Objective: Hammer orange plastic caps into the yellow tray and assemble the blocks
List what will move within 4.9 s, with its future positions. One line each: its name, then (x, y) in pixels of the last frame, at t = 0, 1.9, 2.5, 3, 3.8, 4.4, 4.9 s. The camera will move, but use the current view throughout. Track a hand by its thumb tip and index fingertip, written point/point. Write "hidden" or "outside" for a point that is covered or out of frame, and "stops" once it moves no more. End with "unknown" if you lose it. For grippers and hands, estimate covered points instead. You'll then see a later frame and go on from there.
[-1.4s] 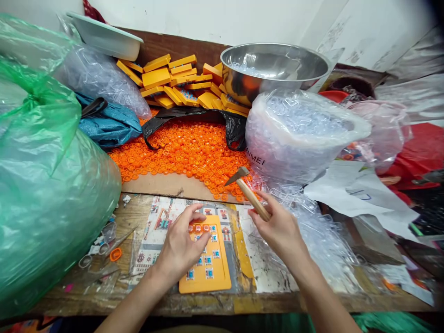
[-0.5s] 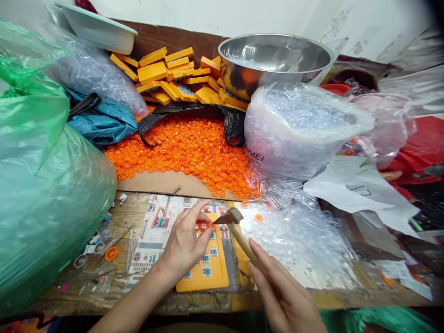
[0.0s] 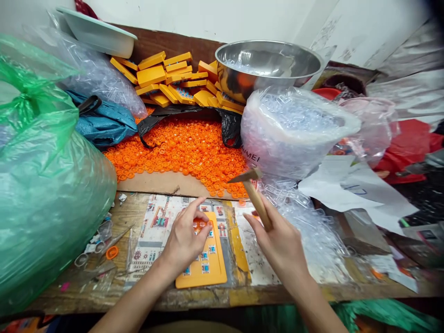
wooden-handled hammer: (264, 216) (256, 261) (260, 207) (271, 215) (266, 211) (236, 259) (241, 263)
orange plastic cap: (256, 216) (256, 216) (256, 216) (256, 216) hidden hidden (199, 243)
left hand: (207, 224)/(205, 200) (205, 234)/(211, 214) (202, 237)/(208, 219) (242, 291)/(256, 293) (243, 298)/(250, 304) (219, 301)/(224, 290) (192, 244)/(198, 223)
right hand: (251, 217)/(257, 195) (258, 272)/(250, 244) (256, 212)/(255, 192) (265, 218)/(265, 196) (262, 217)/(264, 194) (217, 277)/(217, 242) unknown

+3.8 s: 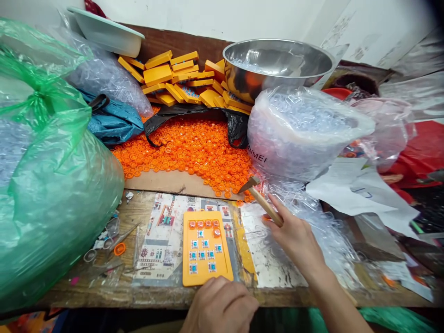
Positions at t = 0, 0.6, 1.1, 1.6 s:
wooden-handled hammer: (272, 213) (244, 260) (249, 264) (253, 269)
left hand: (251, 300)/(258, 306) (227, 302)/(232, 291) (197, 243)/(205, 223) (199, 245)/(205, 226)
right hand: (269, 218)/(270, 195) (225, 278)/(223, 242) unknown

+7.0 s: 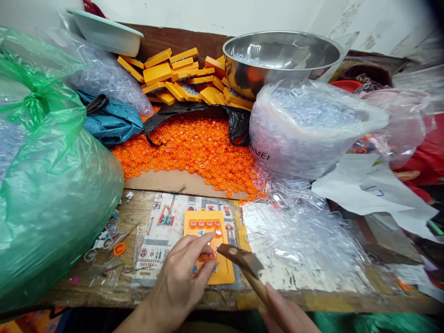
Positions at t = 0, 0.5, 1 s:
left hand: (208, 255)/(216, 234) (208, 254)/(214, 233) (207, 191)/(213, 191)

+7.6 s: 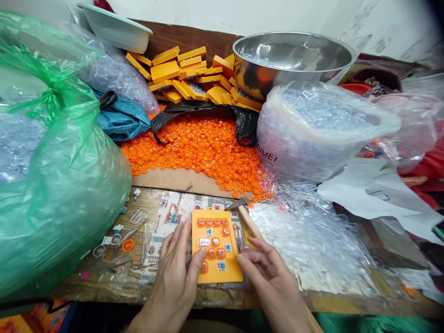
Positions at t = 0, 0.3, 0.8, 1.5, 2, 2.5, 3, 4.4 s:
yellow keypad tray: (216, 246) (214, 242) (214, 253) (218, 269) (217, 273) (227, 276) (225, 276) (221, 251)
orange plastic cap: (225, 222) (228, 221) (225, 225) (237, 250) (225, 234) (236, 239) (237, 244) (228, 219)
orange plastic cap: (226, 231) (228, 231) (228, 237) (239, 263) (229, 248) hidden hidden (232, 231)
orange plastic cap: (215, 241) (216, 239) (217, 252) (216, 260) (215, 267) hidden hidden (222, 248)
orange plastic cap: (221, 253) (221, 252) (225, 263) (225, 274) (225, 283) (232, 286) hidden (231, 262)
short clear plastic key cover: (204, 242) (206, 238) (205, 257) (208, 284) (201, 271) (208, 270) hidden (208, 253)
long clear plastic key cover: hidden hidden hidden hidden hidden (236, 268) (216, 257) (211, 238)
left hand: (194, 248)/(187, 222) (206, 246)/(183, 214) (217, 268)/(199, 226) (219, 294)/(210, 249) (213, 282)/(194, 227) (203, 247)/(207, 231) (218, 257)/(215, 234) (243, 297)/(209, 230)
right hand: (243, 253)/(249, 242) (237, 250)/(237, 240) (234, 260)/(236, 245) (236, 272)/(242, 249) (265, 231)/(247, 223) (247, 267)/(243, 251) (234, 263)/(223, 245) unknown

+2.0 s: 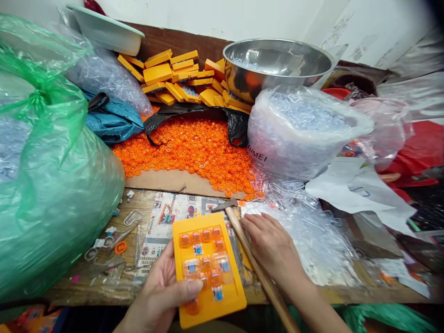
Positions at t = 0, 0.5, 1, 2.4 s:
yellow keypad tray: (207, 268) (217, 271) (214, 271) (211, 248)
orange plastic cap: (216, 232) (227, 237) (228, 241) (219, 217)
orange plastic cap: (220, 245) hidden hidden (222, 229)
orange plastic cap: (206, 264) hidden hidden (213, 245)
orange plastic cap: (216, 278) (222, 281) hidden (221, 258)
short clear plastic key cover: (192, 268) (199, 267) hidden (199, 250)
long clear plastic key cover: hidden (225, 263) (207, 254) (203, 236)
left hand: (204, 278)/(187, 227) (195, 245)/(200, 230) (208, 254)/(207, 233) (231, 290)/(202, 229)
right hand: (256, 228)/(239, 221) (235, 261)/(232, 246) (225, 259)/(214, 242) unknown

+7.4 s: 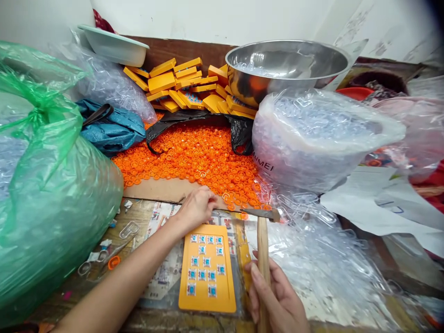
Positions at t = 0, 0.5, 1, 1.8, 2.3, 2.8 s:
wooden-handled hammer: (264, 269) (252, 275) (241, 280) (245, 279) (230, 279) (267, 272)
left hand: (215, 203)/(219, 207) (187, 213)/(197, 212) (183, 219)/(188, 222) (179, 223)/(186, 220) (189, 236)/(197, 214) (210, 213)/(216, 210)

